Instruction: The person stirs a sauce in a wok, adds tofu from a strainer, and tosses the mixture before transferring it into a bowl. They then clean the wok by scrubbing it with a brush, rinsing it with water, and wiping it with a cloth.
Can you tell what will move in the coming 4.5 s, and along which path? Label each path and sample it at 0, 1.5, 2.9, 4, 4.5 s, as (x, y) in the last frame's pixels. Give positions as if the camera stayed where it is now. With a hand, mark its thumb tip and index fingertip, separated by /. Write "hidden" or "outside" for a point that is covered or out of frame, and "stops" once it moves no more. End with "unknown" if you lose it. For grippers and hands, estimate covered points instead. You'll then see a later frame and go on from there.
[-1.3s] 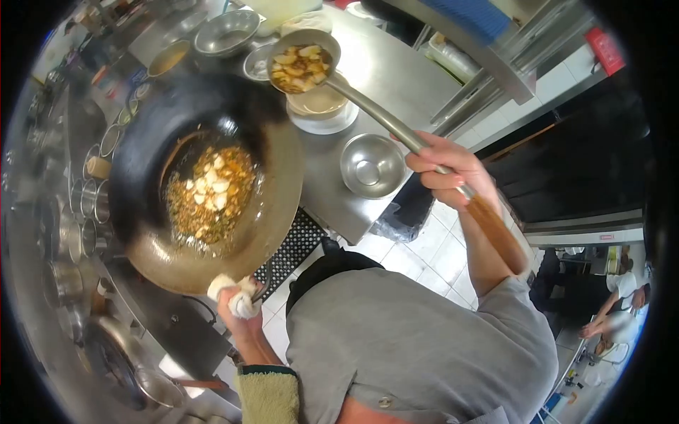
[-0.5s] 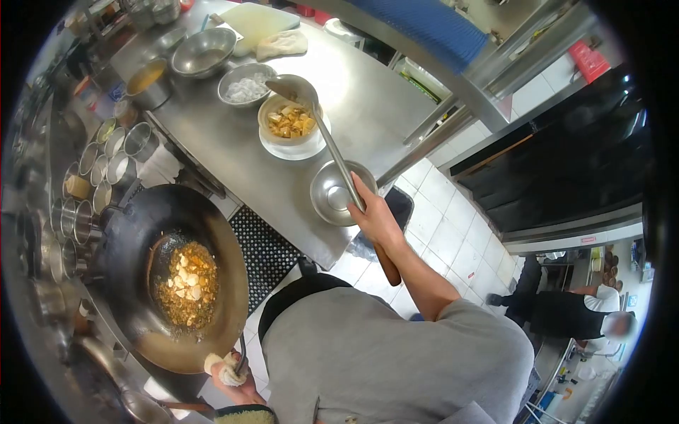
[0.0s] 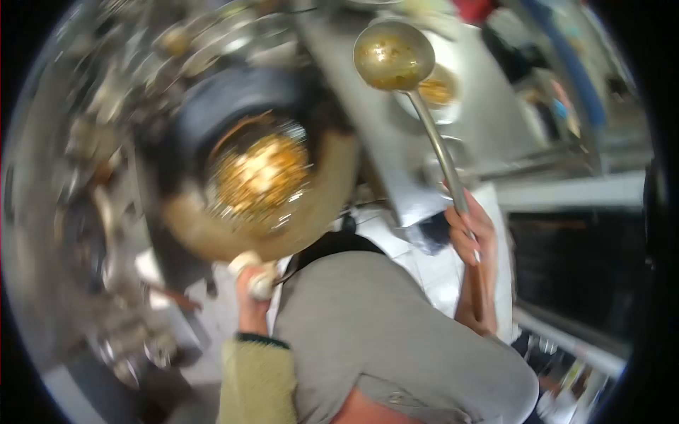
large black wok: (258, 166) (278, 159) (291, 123) (246, 163) (262, 161)
steel ladle with wooden handle: (440, 154) (369, 210) (476, 113) (338, 140) (307, 198)
white folded cloth: (255, 276) (267, 271) (273, 233) (258, 254) (276, 222)
left hand: (247, 267)/(254, 265) (267, 261)/(274, 257) (268, 217)/(275, 211) (261, 246)/(260, 239) (272, 209)/(274, 208)
right hand: (467, 213)/(450, 179) (416, 240)/(386, 226) (472, 139)/(476, 124) (358, 172)/(349, 145) (341, 202)/(324, 200)

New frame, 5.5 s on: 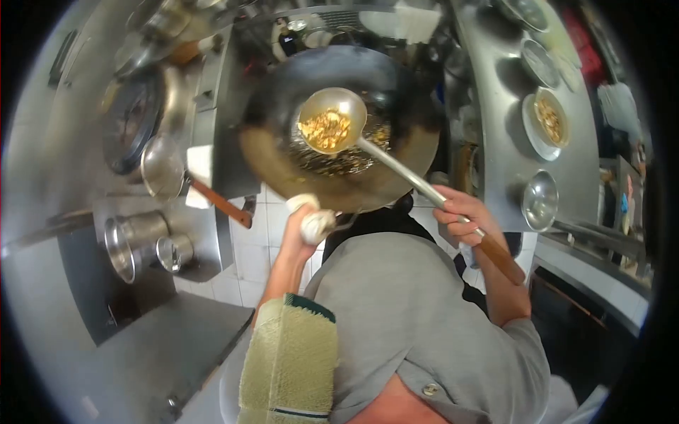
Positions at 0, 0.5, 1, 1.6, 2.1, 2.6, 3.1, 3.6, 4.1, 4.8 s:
large black wok: (339, 129) (334, 114) (432, 109) (455, 88) (453, 91) (446, 89) (415, 86) (382, 100) (391, 96) (379, 97)
steel ladle with wooden handle: (408, 176) (405, 188) (522, 193) (579, 170) (582, 165) (580, 162) (493, 136) (457, 152) (438, 154) (482, 145)
white folded cloth: (312, 219) (345, 198) (356, 222) (409, 184) (424, 198) (408, 197) (388, 184) (336, 188) (361, 174) (339, 192)
left hand: (307, 203)/(318, 203) (346, 187)/(346, 186) (359, 211)/(371, 201) (413, 170)/(414, 166) (424, 183)/(424, 181) (412, 180)/(413, 175) (394, 175)/(392, 171) (341, 174)/(346, 175) (360, 160)/(365, 164) (343, 180)/(347, 180)
right hand: (449, 203)/(428, 189) (434, 213)/(416, 195) (545, 255)/(526, 224) (572, 194)/(577, 178) (571, 201)/(583, 185) (573, 190)/(582, 176) (504, 172)/(497, 147) (475, 181)/(460, 157) (472, 179)/(447, 164) (503, 177)/(488, 152)

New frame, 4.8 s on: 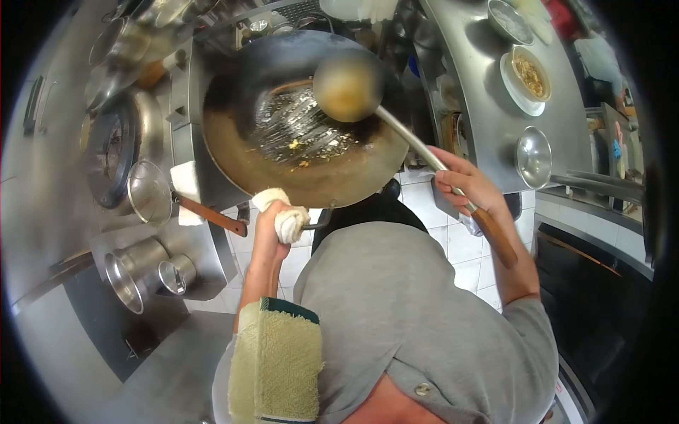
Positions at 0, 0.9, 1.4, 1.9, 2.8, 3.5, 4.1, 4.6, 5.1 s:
large black wok: (307, 119) (306, 104) (334, 99) (167, 106) hidden hidden (115, 146) stops
steel ladle with wooden handle: (417, 145) (382, 180) (550, 147) (557, 140) (517, 112) (562, 125) outside (62, 107) (75, 106)
white folded cloth: (283, 215) (315, 195) (305, 215) (171, 196) hidden (356, 22) (196, 56) (147, 145) (274, 166)
left hand: (285, 204)/(290, 203) (316, 185)/(315, 183) (298, 193)/(306, 199) (165, 185)/(169, 175) (164, 61)/(174, 60) (368, 19)/(369, 20) (209, 54)/(207, 48) (144, 134)/(145, 142) (269, 146)/(277, 155)
right hand: (440, 176)/(427, 150) (408, 202)/(393, 180) (566, 208)/(557, 173) (545, 162)/(563, 146) (494, 130)/(520, 124) (558, 152)/(556, 131) outside (75, 101)/(77, 100) (85, 99)/(86, 95)

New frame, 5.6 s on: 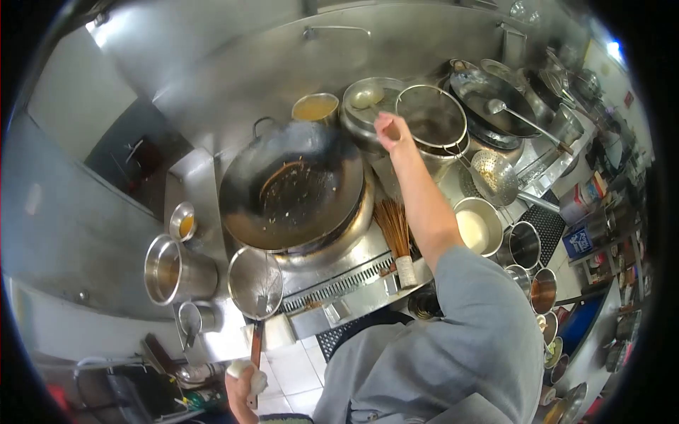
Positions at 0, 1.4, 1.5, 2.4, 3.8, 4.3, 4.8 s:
steel ladle with wooden handle: (381, 114) (384, 129) (379, 130) (367, 195) (363, 225) (284, 262) (250, 261)
white folded cloth: (248, 377) (290, 366) (301, 364) (262, 382) (308, 255) (262, 277) (262, 299)
mesh strainer with wooden handle: (258, 312) (222, 308) (251, 311) (237, 313) stops
left hand: (250, 369)/(250, 367) (293, 359)/(287, 356) (306, 361)/(300, 358) (265, 379)/(266, 374) (312, 266)/(299, 254) (251, 264)/(276, 252) (264, 287)/(273, 285)
right hand: (386, 113)/(384, 114) (382, 157)/(387, 141) (376, 154)/(376, 154) (407, 217)/(387, 209) (397, 243)/(388, 240) (361, 253)/(346, 270) (422, 269)/(426, 256)

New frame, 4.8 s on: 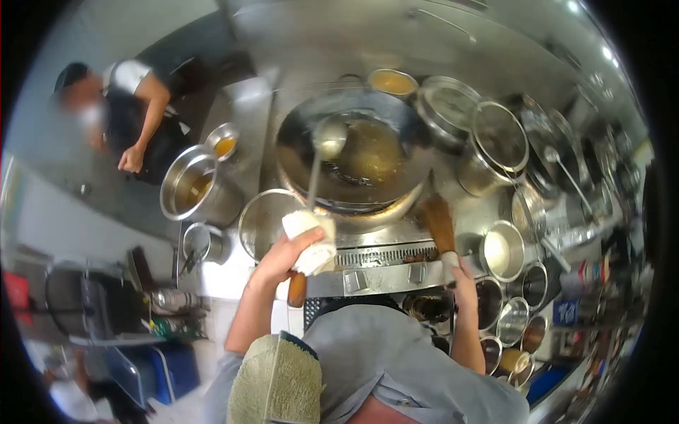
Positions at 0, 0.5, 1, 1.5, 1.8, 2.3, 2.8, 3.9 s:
steel ladle with wooden handle: (313, 196) (309, 204) (301, 205) (320, 203) (334, 197) (347, 193) (297, 182) (286, 178)
white folded cloth: (311, 241) (270, 221) (267, 217) (275, 221) (291, 211) (308, 210) (270, 235) (269, 243)
bamboo wok brush: (440, 233) (343, 161) (351, 154) (354, 137) (363, 122) (374, 126) (418, 81) (432, 80)
left hand: (320, 228)/(325, 230) (265, 215)/(292, 214) (255, 212)/(276, 207) (288, 216)/(293, 217) (287, 207)/(306, 206) (302, 199)/(320, 201) (275, 236)/(275, 226) (265, 252)/(263, 239)
right hand: (453, 267)/(457, 257) (378, 174)/(368, 154) (382, 160)/(376, 148) (382, 142)/(376, 136) (388, 149)/(386, 141) (404, 151)/(396, 143) (444, 104)/(443, 86) (464, 132)/(465, 92)

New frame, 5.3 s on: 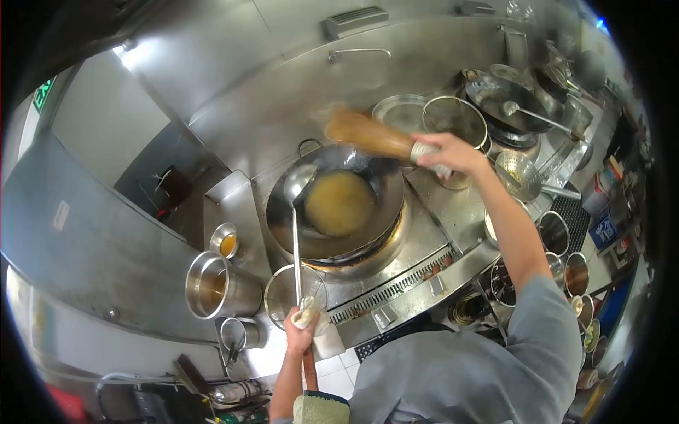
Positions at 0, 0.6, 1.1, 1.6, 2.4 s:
steel ladle with wooden handle: (296, 249) (296, 254) (260, 269) (182, 313) (194, 307)
white folded cloth: (307, 316) (306, 323) (282, 338) (216, 355) (223, 350)
bamboo wok brush: (378, 139) (313, 148) (282, 140) (343, 220) (347, 207)
left hand: (318, 314)/(311, 310) (303, 321)/(309, 315) (278, 337)/(278, 321) (222, 352)/(212, 350) (232, 347)/(219, 337)
right hand: (420, 162)/(411, 136) (365, 191)/(354, 153) (345, 182)/(334, 139) (377, 203)/(353, 190) (373, 203)/(364, 191)

